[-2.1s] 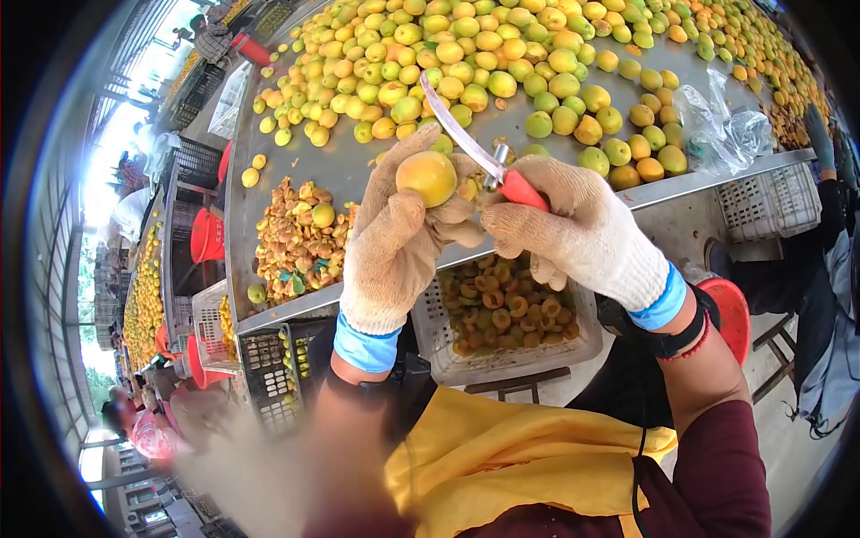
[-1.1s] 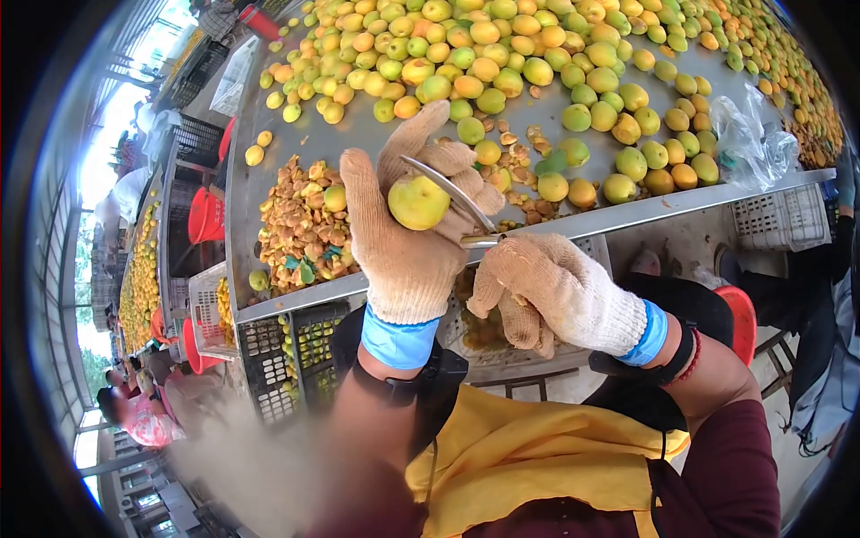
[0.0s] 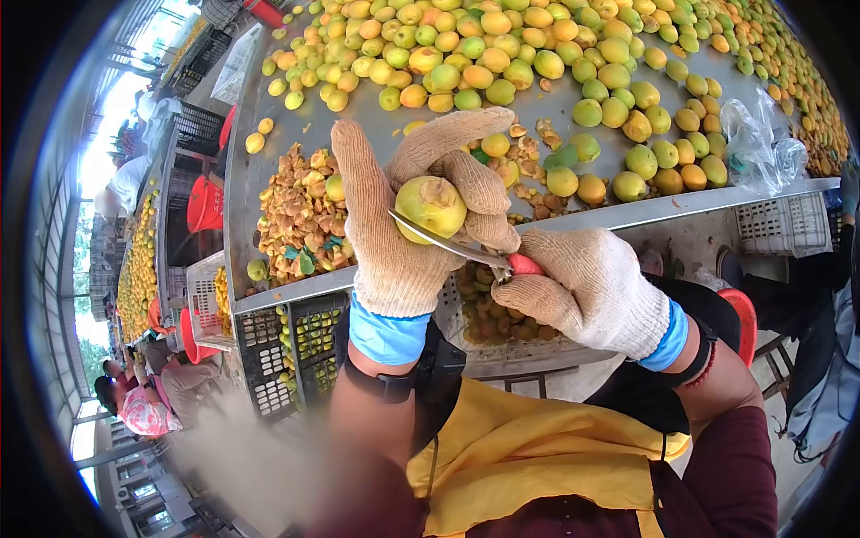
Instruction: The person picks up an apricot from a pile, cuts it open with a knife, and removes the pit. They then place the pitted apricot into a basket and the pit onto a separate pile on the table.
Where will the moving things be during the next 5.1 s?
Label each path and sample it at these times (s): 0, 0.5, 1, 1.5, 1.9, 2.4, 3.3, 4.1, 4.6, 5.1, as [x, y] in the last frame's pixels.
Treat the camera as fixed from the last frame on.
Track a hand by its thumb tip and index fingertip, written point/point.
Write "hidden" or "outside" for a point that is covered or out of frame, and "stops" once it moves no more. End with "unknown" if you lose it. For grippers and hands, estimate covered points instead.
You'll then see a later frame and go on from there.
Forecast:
curved knife with red handle: [503, 262] [521, 224] [489, 202] [496, 217] [497, 213] [507, 197] [515, 195] [511, 185] [512, 181] [517, 188]
yellow-orange apricot: [430, 210] [443, 195] [444, 183] [461, 186] [460, 174] [471, 166] [480, 169] [480, 165] [485, 163] [488, 167]
left hand: [312, 136]/[499, 119] [358, 133]/[495, 124] [380, 144]/[490, 125] [418, 154]/[482, 132] [420, 153]/[498, 144] [442, 146]/[490, 139] [442, 137]/[494, 144] [452, 141]/[479, 138] [477, 165]/[479, 137] [465, 146]/[500, 137]
right hand: [498, 305]/[519, 271] [521, 240]/[538, 290] [495, 219]/[511, 285] [491, 232]/[494, 267] [490, 227]/[499, 272] [502, 209]/[498, 232] [503, 216]/[511, 168] [500, 207]/[516, 195] [498, 199]/[522, 206] [506, 204]/[522, 200]

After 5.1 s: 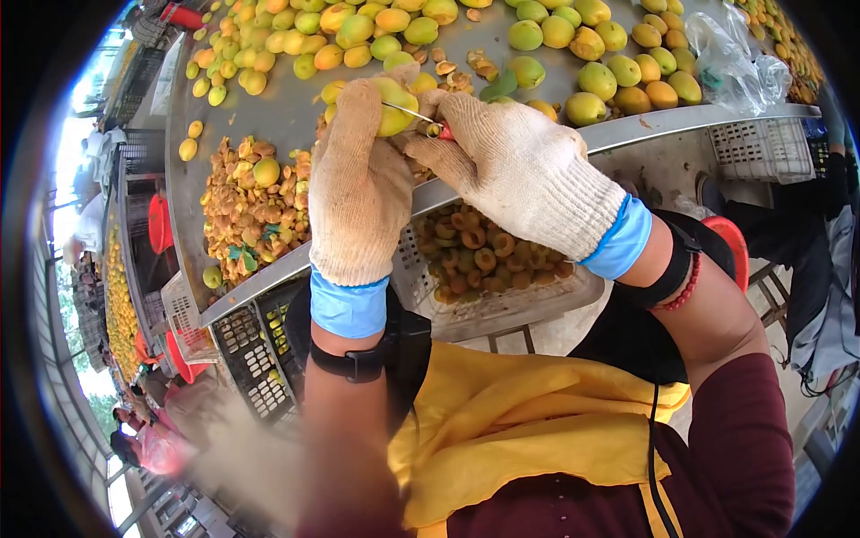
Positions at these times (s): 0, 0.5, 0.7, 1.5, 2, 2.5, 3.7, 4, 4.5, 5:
curved knife with red handle: [437, 126] [436, 125] [526, 47] [462, 57] [494, 96] [502, 84] outside outside outside outside
yellow-orange apricot: [391, 108] [370, 91] [337, 99] [376, 124] [338, 142] [455, 147] [430, 119] [425, 114] [359, 79] [488, 242]
apricot half: hidden hidden hidden [442, 109] [459, 213] hidden hidden hidden hidden hidden
left hand: [356, 90]/[400, 70] [370, 91]/[370, 45] [372, 103]/[335, 60] [378, 122]/[403, 67] [271, 118]/[380, 81] [375, 86]/[474, 107] [417, 81]/[413, 70] [388, 69]/[422, 51] [320, 61]/[379, 53] [414, 160]/[420, 124]
right hand: [422, 147]/[449, 140] [414, 160]/[409, 153] [478, 93]/[470, 92] [442, 66]/[423, 99] [458, 111]/[471, 137] outside outside/[334, 17] outside outside/[391, 11] outside

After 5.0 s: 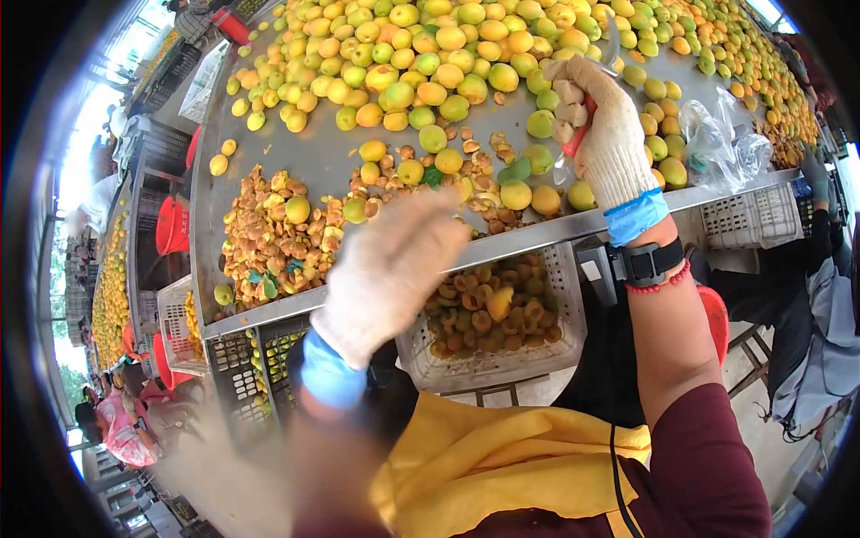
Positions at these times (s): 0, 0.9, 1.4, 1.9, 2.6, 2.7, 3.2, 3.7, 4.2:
curved knife with red handle: [590, 102] [664, 95] [648, 85] [530, 148] [492, 178] [490, 176] [498, 176] [488, 182] [469, 186]
yellow-green apricot: [449, 161] [449, 161] [445, 107] [420, 157] [420, 166] [429, 170] [439, 174] [445, 176] [424, 184]
left hand: [453, 234]/[456, 204] [483, 130]/[477, 128] [502, 106]/[503, 88] [424, 146]/[474, 117] [370, 136]/[440, 137] [387, 137]/[452, 139] [405, 142]/[461, 147] [396, 168]/[436, 148] [402, 147]/[450, 146]
right hand: [576, 59]/[558, 72] [648, 89]/[626, 103] [643, 81]/[611, 111] [542, 156]/[519, 209] [489, 195]/[464, 198] [485, 196]/[463, 187] [486, 199]/[480, 226] [464, 211]/[463, 222] [477, 175]/[488, 258]

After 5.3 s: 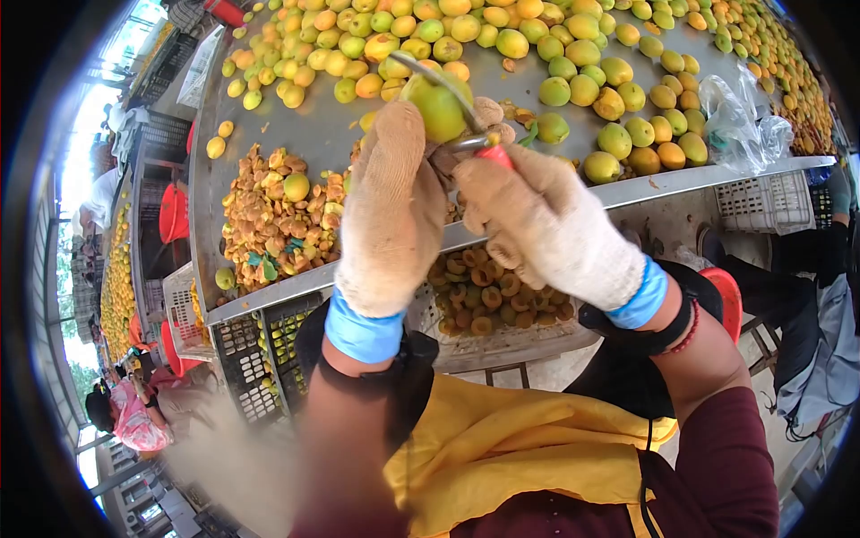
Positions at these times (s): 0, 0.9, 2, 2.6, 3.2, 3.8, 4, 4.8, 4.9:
curved knife with red handle: [485, 143] [456, 164] [469, 175] [461, 172] [474, 174] [451, 180] [453, 184] [497, 129] [496, 132]
yellow-green apricot: [437, 106] [421, 120] [432, 141] [428, 138] [446, 139] [414, 137] [417, 138] [498, 166] [500, 165]
left hand: [375, 112]/[444, 83] [377, 107]/[450, 95] [418, 124]/[443, 117] [380, 118]/[456, 119] [436, 109]/[470, 117] [350, 119]/[454, 115] [350, 124]/[455, 119] [469, 137]/[491, 153] [479, 145]/[503, 165]
right hand: [469, 177]/[463, 194] [444, 198]/[462, 223] [465, 208]/[481, 203] [454, 210]/[467, 218] [466, 204]/[484, 208] [440, 210]/[462, 245] [441, 207]/[458, 250] [476, 193]/[483, 160] [476, 197]/[482, 160]

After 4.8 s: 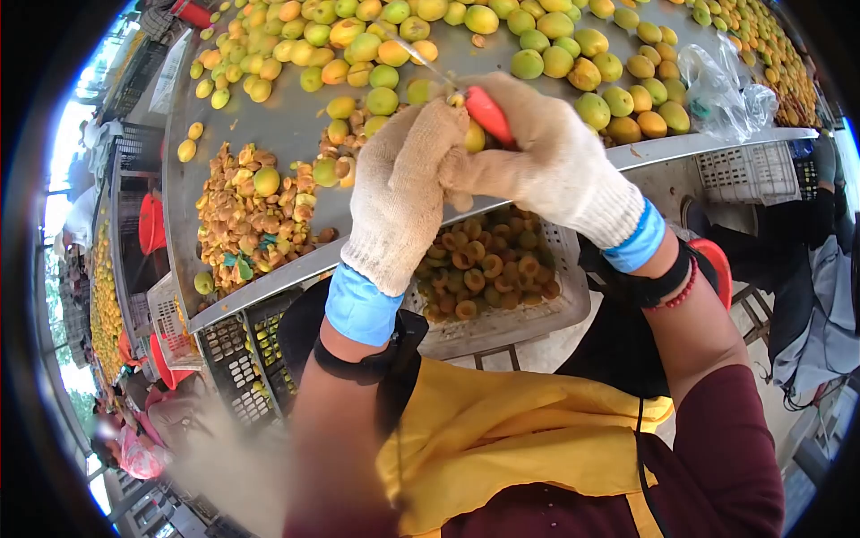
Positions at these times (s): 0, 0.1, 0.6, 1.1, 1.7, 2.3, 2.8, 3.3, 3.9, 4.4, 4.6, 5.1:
curved knife with red handle: [464, 97] [463, 101] [488, 102] [545, 69] [601, 60] [471, 60] hidden hidden hidden hidden hidden outside
yellow-green apricot: [468, 136] [469, 136] [446, 168] [501, 125] [449, 174] [430, 169] [425, 180] hidden hidden [439, 140] [438, 147] [405, 121]
left hand: [434, 107]/[460, 125] [445, 115]/[473, 136] [429, 147]/[460, 158] [448, 252]/[441, 218] [399, 131]/[479, 128] [365, 127]/[434, 123] [386, 141]/[431, 147] [390, 125]/[411, 125] [409, 116]/[441, 123] [443, 121]/[454, 97] [441, 132]/[426, 91] [358, 82]/[431, 67]
right hand: [444, 165]/[451, 132] [445, 169]/[451, 132] [444, 147]/[444, 155] [521, 93]/[490, 119] outside/[547, 8] outside/[507, 33] outside/[376, 1] [361, 61]/[329, 55] [333, 74]/[335, 84] outside/[438, 23] outside/[422, 20] outside

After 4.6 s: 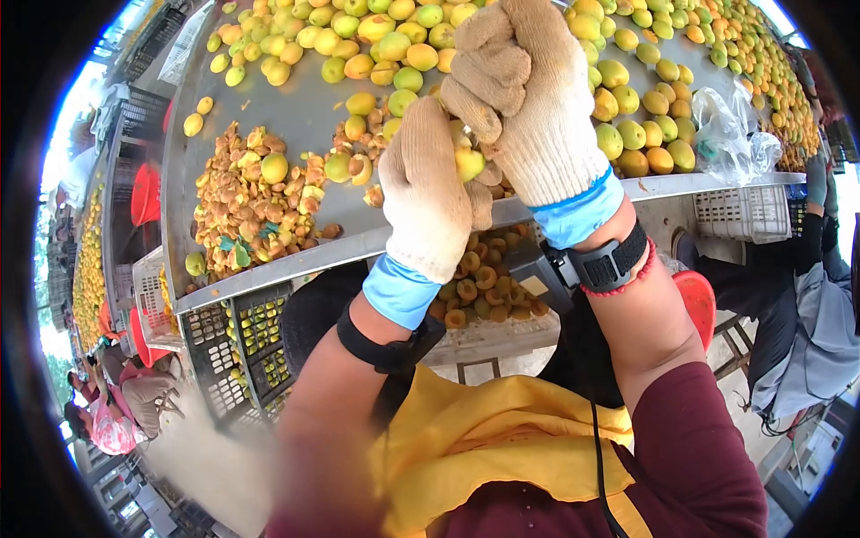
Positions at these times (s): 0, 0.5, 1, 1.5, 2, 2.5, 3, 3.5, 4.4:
curved knife with red handle: hidden [602, 34] [575, 21] [561, 27] [540, 33] [547, 51] [510, 19] [533, 78] [622, 54]
yellow-green apricot: [466, 160] [443, 131] [441, 143] [445, 152] [446, 144] [446, 138] [434, 130] [458, 143] hidden
left hand: [471, 147]/[461, 103] [403, 84]/[475, 81] [383, 83]/[455, 90] [405, 95]/[443, 107] [429, 97]/[457, 109] [425, 85]/[450, 110] [400, 64]/[439, 89] [428, 87]/[468, 124] [424, 60]/[426, 40]
right hand: outside/[489, 38] outside outside/[513, 7] outside/[497, 16] outside/[513, 48] outside/[528, 44] [454, 34]/[454, 61] [499, 98]/[524, 94] [618, 63]/[595, 81]

